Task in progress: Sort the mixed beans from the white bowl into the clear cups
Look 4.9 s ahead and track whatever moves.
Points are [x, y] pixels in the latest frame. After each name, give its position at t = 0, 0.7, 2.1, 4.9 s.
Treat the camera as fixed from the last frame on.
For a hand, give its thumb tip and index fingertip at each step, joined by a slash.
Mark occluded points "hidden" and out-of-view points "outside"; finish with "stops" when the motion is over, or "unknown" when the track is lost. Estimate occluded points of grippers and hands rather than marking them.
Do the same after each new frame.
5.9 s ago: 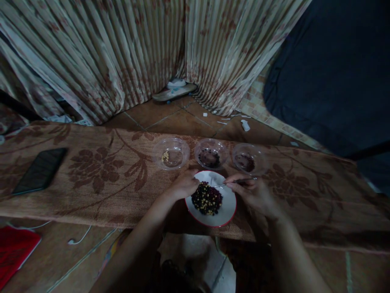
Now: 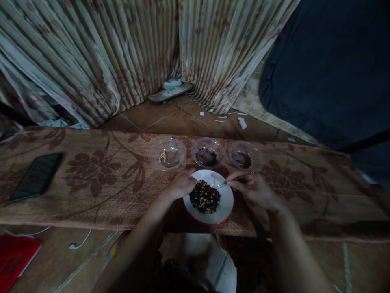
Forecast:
metal chopsticks: [235, 179] [233, 180] [281, 162] [231, 183]
right hand: [227, 182]/[226, 185] [227, 184]/[226, 187] [270, 157]/[270, 159] [224, 186]/[225, 189]

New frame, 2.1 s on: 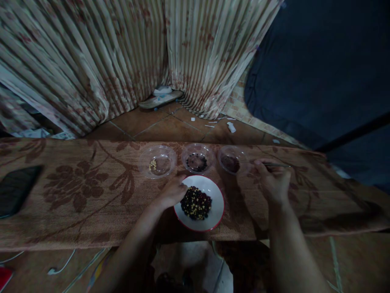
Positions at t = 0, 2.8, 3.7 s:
metal chopsticks: [266, 165] [221, 188] [221, 190]
right hand: [256, 160]/[256, 163] [214, 192]/[216, 194] [214, 196]/[215, 196]

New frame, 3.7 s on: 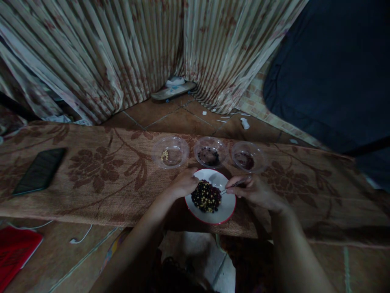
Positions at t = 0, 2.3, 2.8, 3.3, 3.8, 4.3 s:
metal chopsticks: [234, 186] [235, 183] [235, 182] [239, 177] [251, 155] [237, 178]
right hand: [226, 190]/[226, 191] [225, 189]/[224, 189] [225, 188]/[224, 189] [233, 181]/[232, 181] [240, 151]/[240, 154] [232, 179]/[229, 181]

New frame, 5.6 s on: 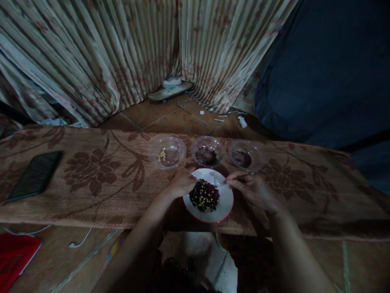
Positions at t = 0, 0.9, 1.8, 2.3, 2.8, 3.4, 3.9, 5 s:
metal chopsticks: [235, 179] [253, 166] [233, 182] [233, 181] [270, 161] [248, 170] [234, 183] [252, 173]
right hand: [227, 181]/[225, 184] [251, 165]/[249, 167] [228, 183]/[228, 188] [228, 183]/[228, 188] [264, 159]/[263, 162] [250, 168]/[247, 168] [229, 188]/[226, 189] [244, 173]/[241, 176]

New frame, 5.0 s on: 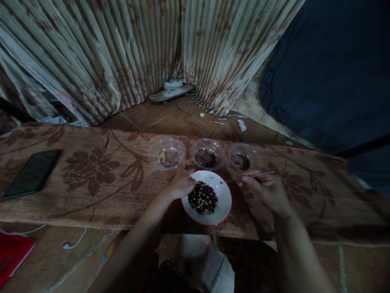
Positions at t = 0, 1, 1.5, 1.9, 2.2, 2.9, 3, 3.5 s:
metal chopsticks: [251, 177] [232, 189] [232, 187] [233, 186] [258, 173] [238, 182] [233, 188] [232, 188]
right hand: [243, 177]/[239, 179] [229, 192]/[226, 191] [228, 191]/[225, 193] [230, 189]/[228, 189] [249, 173]/[249, 172] [237, 186]/[234, 184] [230, 190]/[228, 190] [229, 191]/[226, 192]

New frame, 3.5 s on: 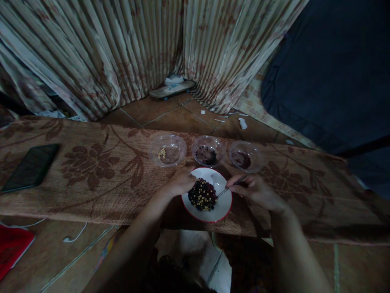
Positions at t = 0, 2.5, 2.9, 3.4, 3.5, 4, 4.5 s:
right hand: [230, 188]/[226, 189] [215, 198]/[212, 199] [227, 180]/[225, 179] [222, 184]/[219, 186] stops

